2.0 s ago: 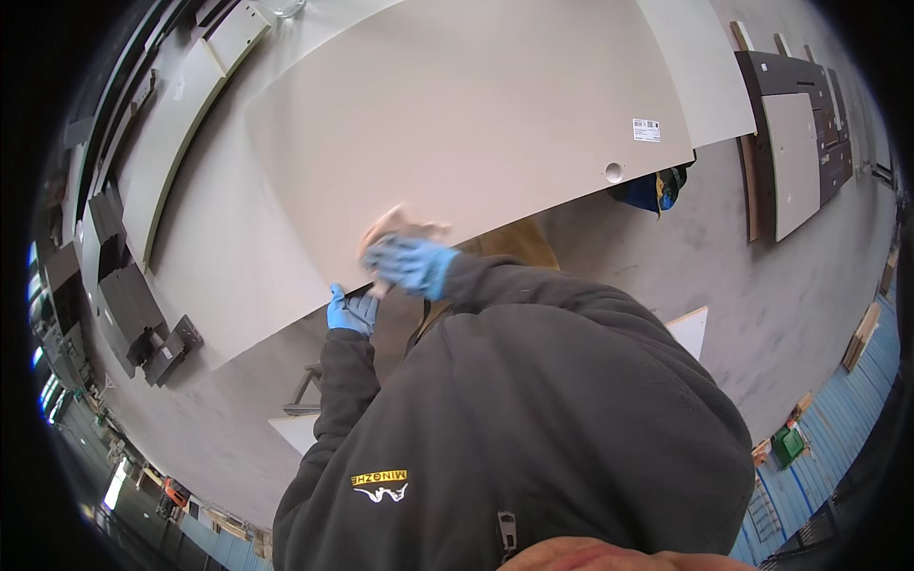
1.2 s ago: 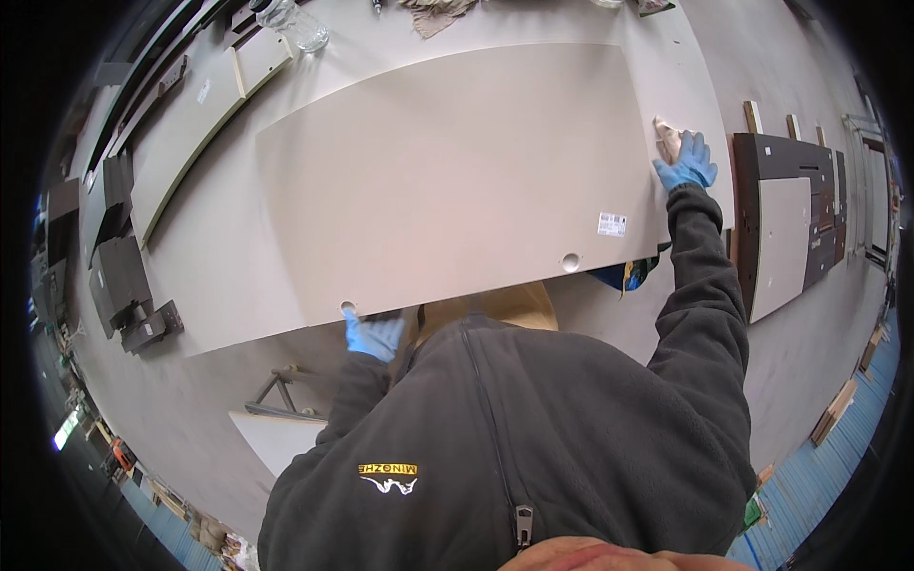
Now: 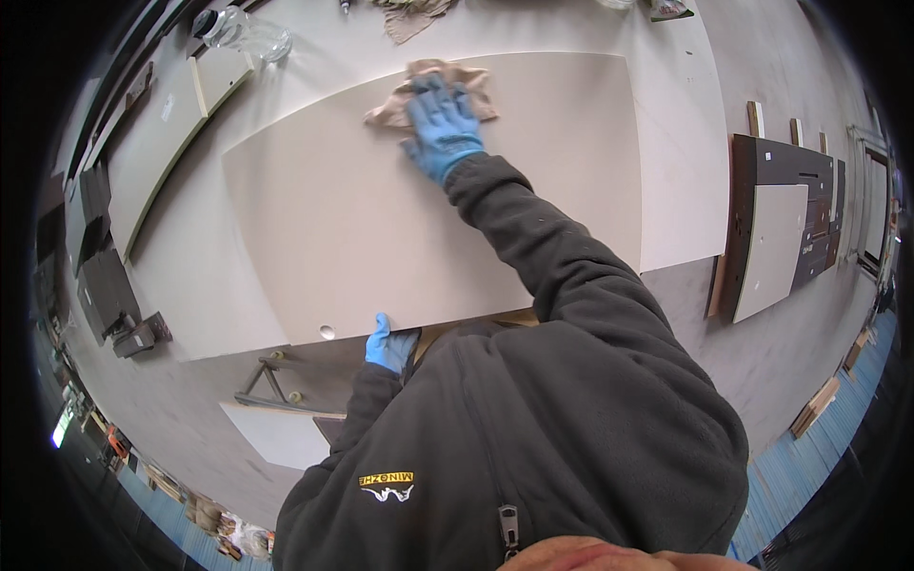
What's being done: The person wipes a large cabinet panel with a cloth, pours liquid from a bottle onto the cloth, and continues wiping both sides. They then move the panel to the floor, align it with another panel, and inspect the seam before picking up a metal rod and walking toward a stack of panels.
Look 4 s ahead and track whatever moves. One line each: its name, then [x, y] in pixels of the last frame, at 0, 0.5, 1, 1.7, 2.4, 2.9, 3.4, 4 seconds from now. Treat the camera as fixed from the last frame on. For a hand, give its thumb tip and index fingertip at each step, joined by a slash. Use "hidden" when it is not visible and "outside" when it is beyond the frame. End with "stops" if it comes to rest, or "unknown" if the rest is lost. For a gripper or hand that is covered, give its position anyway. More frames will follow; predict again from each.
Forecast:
beige wiping cloth: [433, 91] [420, 93] [604, 68] [487, 94] [503, 105] [495, 83] [522, 105] [627, 87]
clear plastic bottle with black cap: [246, 33] [246, 33] [246, 33] [246, 33] [253, 33] [420, 181] [439, 187] [390, 140]
left hand: [380, 313]/[401, 306] [383, 316]/[396, 307] [384, 314]/[396, 308] [296, 152]/[282, 141] [265, 11]/[253, 8] [446, 144]/[459, 158] [465, 131]/[487, 163] [405, 110]/[410, 107]
right hand: [412, 135]/[419, 98] [395, 134]/[401, 93] [575, 77]/[599, 51] [521, 86]/[507, 71] [522, 112]/[520, 90] [518, 89]/[505, 74] [552, 109]/[527, 95] [627, 101]/[627, 89]

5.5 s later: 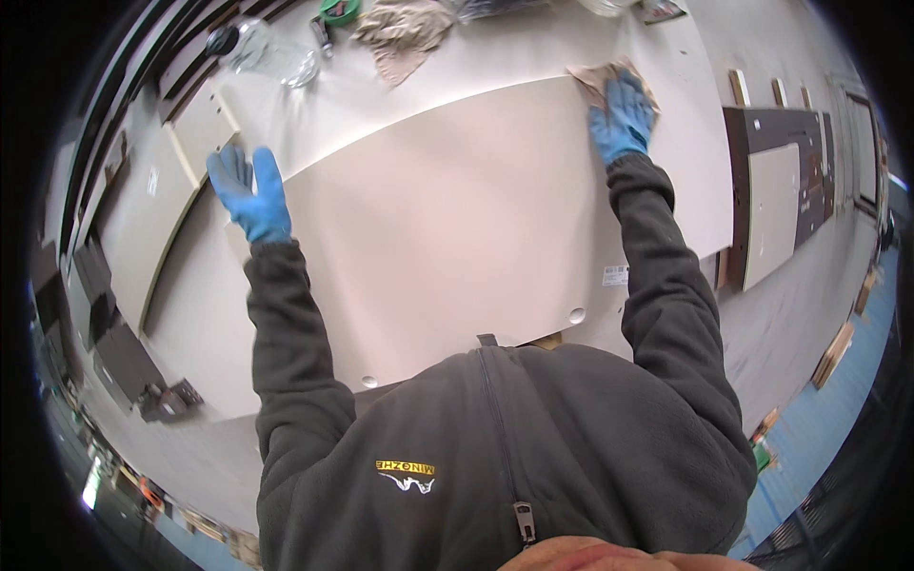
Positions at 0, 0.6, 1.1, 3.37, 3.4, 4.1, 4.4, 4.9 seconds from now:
large beige cabinet panel: [457, 228] [457, 228] [457, 228] [455, 211] [456, 210] [453, 207] [448, 208] [446, 226]
beige wiping cloth: [617, 86] [347, 98] [462, 99] [651, 261] [651, 262] [680, 142] [695, 153] [695, 153]
left hand: [265, 153]/[214, 158] [300, 359]/[281, 355] [301, 376]/[286, 369] [378, 366]/[394, 351] [377, 365]/[393, 351] [413, 348]/[427, 334] [414, 350]/[426, 335] [430, 362]/[440, 346]
right hand: [591, 104]/[611, 75] [328, 136]/[334, 113] [464, 118]/[444, 103] [643, 288]/[645, 271] [643, 290]/[644, 273] [673, 161]/[686, 131] [509, 95]/[505, 60] [439, 149]/[451, 110]

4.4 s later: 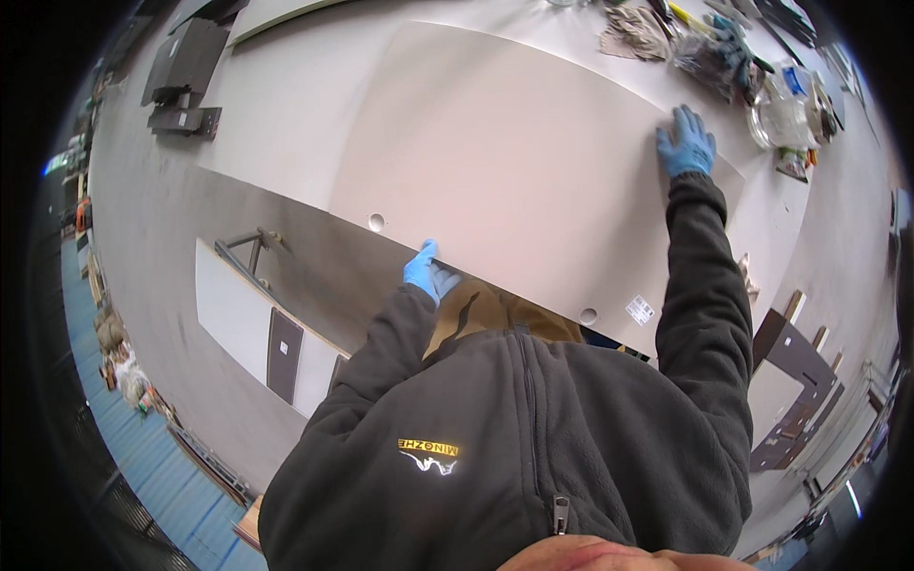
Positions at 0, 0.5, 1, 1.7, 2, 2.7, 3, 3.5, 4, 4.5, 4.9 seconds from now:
large beige cabinet panel: [540, 178] [517, 192] [444, 241] [484, 136] [420, 200] [298, 244] [432, 112] [482, 113] [478, 152] [514, 174] [533, 180]
left hand: [429, 239]/[444, 243] [430, 261]/[446, 261] [386, 309]/[418, 304] [206, 198]/[212, 166] [164, 232]/[179, 150] [122, 248]/[147, 183] [313, 197]/[330, 208] [393, 214]/[424, 220] [404, 226]/[425, 230] [397, 235]/[414, 243] [389, 234]/[403, 244]
right hand: [661, 130]/[677, 109] [593, 116]/[619, 104] [463, 384]/[459, 341] [531, 223]/[580, 156] [574, 288]/[574, 240] [426, 287]/[432, 219] [391, 11]/outside outside [551, 52]/[578, 67] [562, 76]/[575, 69] [709, 275]/[746, 282]

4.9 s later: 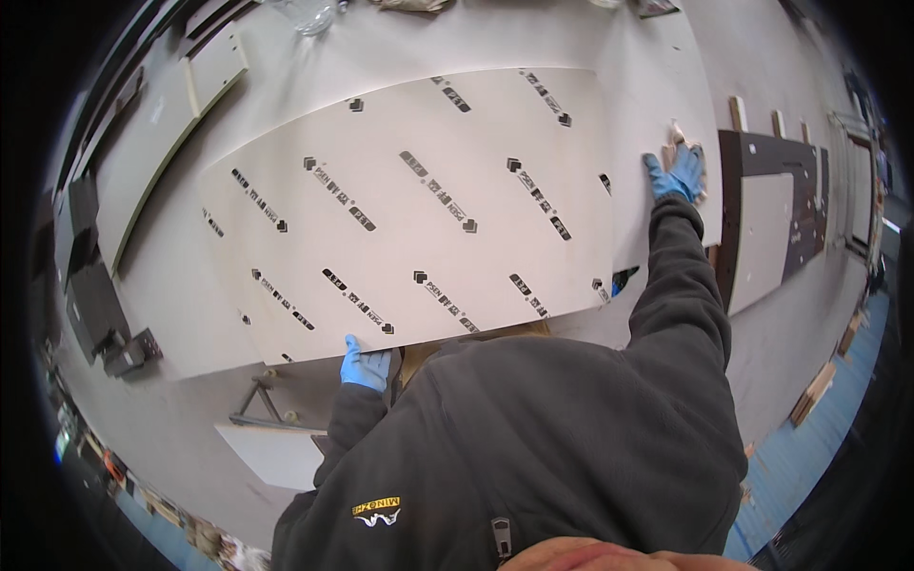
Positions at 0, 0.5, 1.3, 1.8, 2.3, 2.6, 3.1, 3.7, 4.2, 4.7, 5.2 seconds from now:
large beige cabinet panel: [421, 207] [395, 214] [356, 219] [335, 232] [320, 257] [314, 238] [325, 235] [325, 237] [325, 237] [325, 237] [314, 241]
beige wiping cloth: [681, 154] [583, 65] [274, 275] [230, 301] [187, 230] [237, 331] [209, 290] [263, 362] [240, 366] [231, 350] [217, 288]
left hand: [346, 334]/[365, 329] [355, 331]/[368, 324] [328, 335]/[333, 327] [338, 327]/[344, 322] [331, 332]/[336, 324] [329, 332]/[332, 321] [338, 325]/[343, 317] [338, 355]/[338, 343] [327, 359]/[332, 348] [319, 354]/[330, 344] [288, 348]/[303, 338]
right hand: [644, 159]/[683, 141] [589, 69]/[585, 51] [309, 307]/[286, 291] [260, 308]/[248, 303] [208, 216]/[198, 207] [272, 323]/[258, 330] [237, 283]/[229, 275] [309, 361]/[285, 361] [279, 367]/[258, 362] [268, 350]/[245, 341] [254, 290]/[237, 284]

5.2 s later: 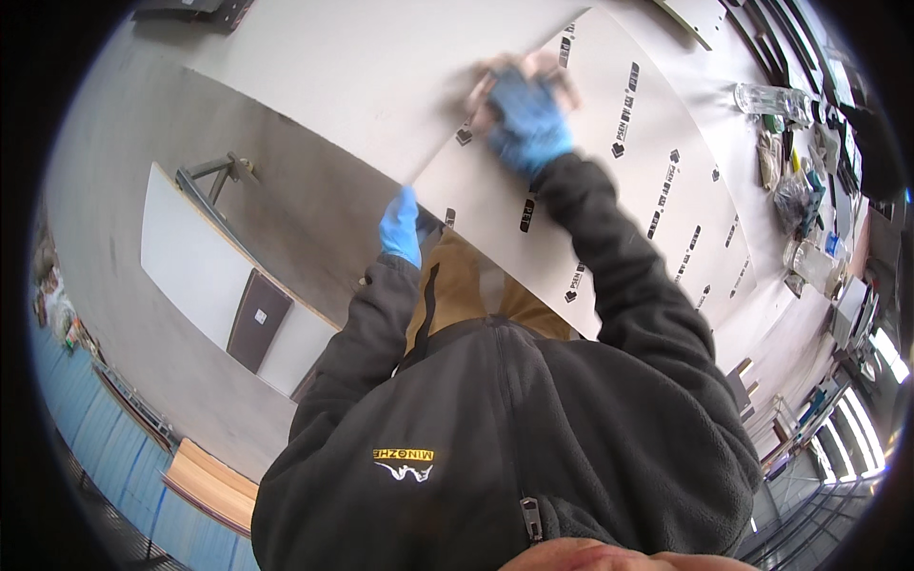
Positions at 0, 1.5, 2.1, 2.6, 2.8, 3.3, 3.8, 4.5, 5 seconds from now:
large beige cabinet panel: [600, 178] [600, 215] [638, 222] [630, 215] [631, 214] [632, 227] [627, 223] [628, 224] [620, 219]
beige wiping cloth: [521, 89] [748, 271] [647, 116] [701, 211] [712, 324] [459, 154] [682, 348] [595, 275] [637, 268]
left hand: [407, 191]/[419, 195] [353, 170]/[367, 176] [395, 177]/[405, 183] [393, 176]/[403, 184] [401, 175]/[409, 183] [397, 177]/[414, 178] [393, 166]/[409, 172] [375, 152]/[402, 168] [396, 154]/[411, 161]
right hand: [491, 123]/[491, 98] [738, 262]/[755, 264] [606, 106]/[626, 91] [682, 207]/[693, 197] [725, 305]/[726, 310] [416, 197]/[420, 165] [679, 326]/[696, 339] [559, 291]/[580, 274] [595, 246]/[639, 241]

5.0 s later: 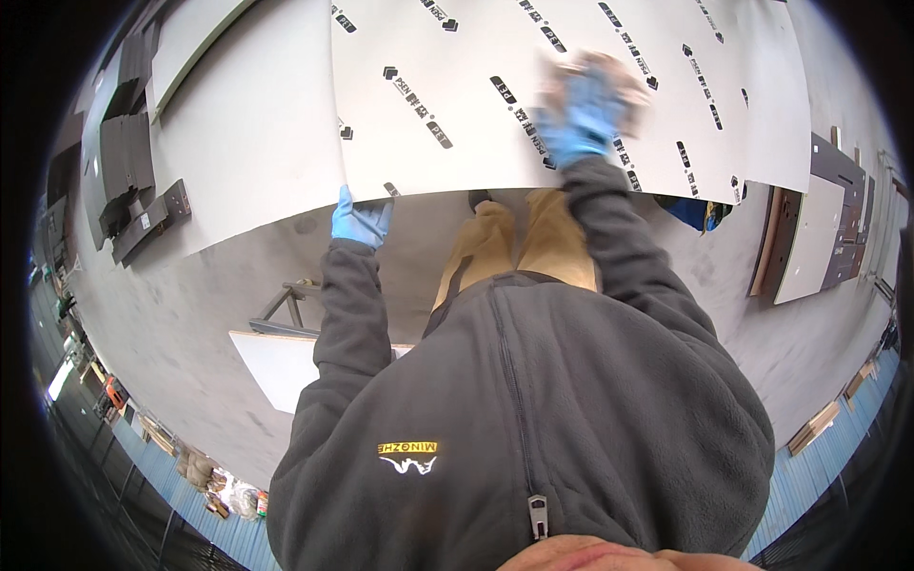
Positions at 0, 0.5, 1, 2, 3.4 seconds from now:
large beige cabinet panel: [540, 69] [540, 71] [528, 74] [528, 96] [523, 100]
beige wiping cloth: [593, 90] [470, 150] [725, 182] [745, 93] [726, 30]
left hand: [342, 186]/[364, 181] [338, 186]/[360, 184] [336, 183]/[351, 186] [322, 200]/[335, 207] [331, 211]/[345, 216]
right hand: [537, 107]/[566, 67] [456, 203]/[444, 179] [695, 166]/[721, 159] [726, 100]/[744, 74] [705, 29]/[721, 14]

